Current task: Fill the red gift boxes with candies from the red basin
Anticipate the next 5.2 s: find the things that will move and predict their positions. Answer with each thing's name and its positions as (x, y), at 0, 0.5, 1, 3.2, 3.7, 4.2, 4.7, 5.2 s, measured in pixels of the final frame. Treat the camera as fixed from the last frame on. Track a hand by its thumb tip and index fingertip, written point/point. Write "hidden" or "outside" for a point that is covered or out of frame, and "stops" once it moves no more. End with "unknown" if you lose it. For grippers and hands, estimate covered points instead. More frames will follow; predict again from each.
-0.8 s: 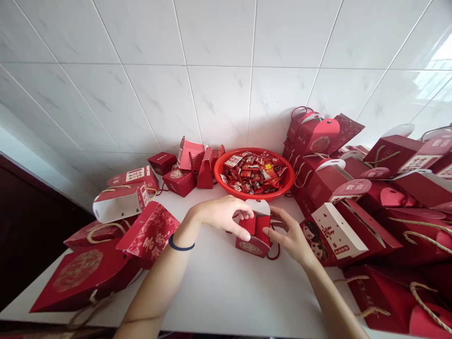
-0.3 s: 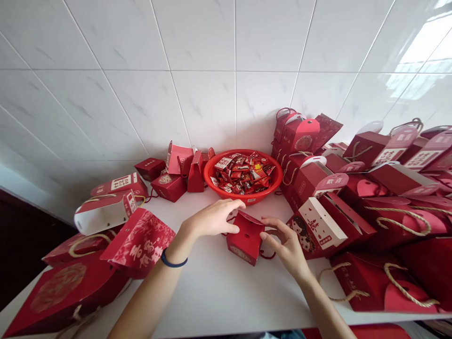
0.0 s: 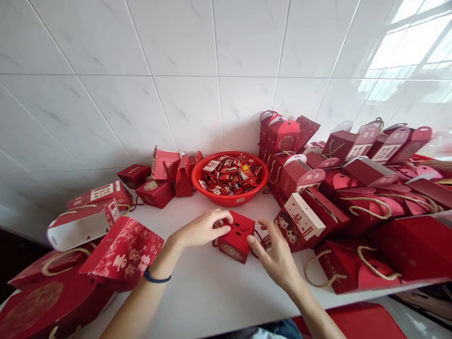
small red gift box with red cord handles: (235, 236) (254, 238) (335, 170) (324, 152) stops
red floral gift box: (124, 252) (124, 252) (124, 252) (124, 252) (124, 252) (153, 220) (158, 207) (158, 207)
red gift box with gold emblem and rope handles: (48, 301) (48, 301) (48, 301) (48, 301) (31, 320) (108, 286) (175, 256) (209, 261)
left hand: (231, 227)/(231, 228) (251, 244)/(253, 245) (237, 245)/(242, 242) (152, 223)/(159, 215) (112, 266)/(108, 255) unknown
right hand: (251, 234)/(256, 224) (252, 258)/(255, 221) (341, 169)/(340, 138) unknown

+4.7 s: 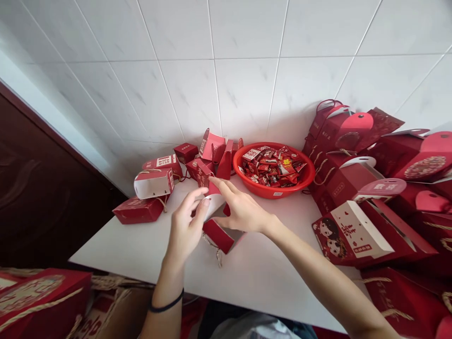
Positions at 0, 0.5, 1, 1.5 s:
red gift box with gold emblem and rope handles: (221, 226) (246, 239) (257, 228) (254, 227)
left hand: (207, 200)/(209, 193) (245, 214)/(247, 201) (246, 208)/(251, 209) (235, 231)/(246, 205)
right hand: (215, 216)/(208, 180) (265, 212)/(252, 212) (274, 200)/(266, 203) (263, 215)/(261, 208)

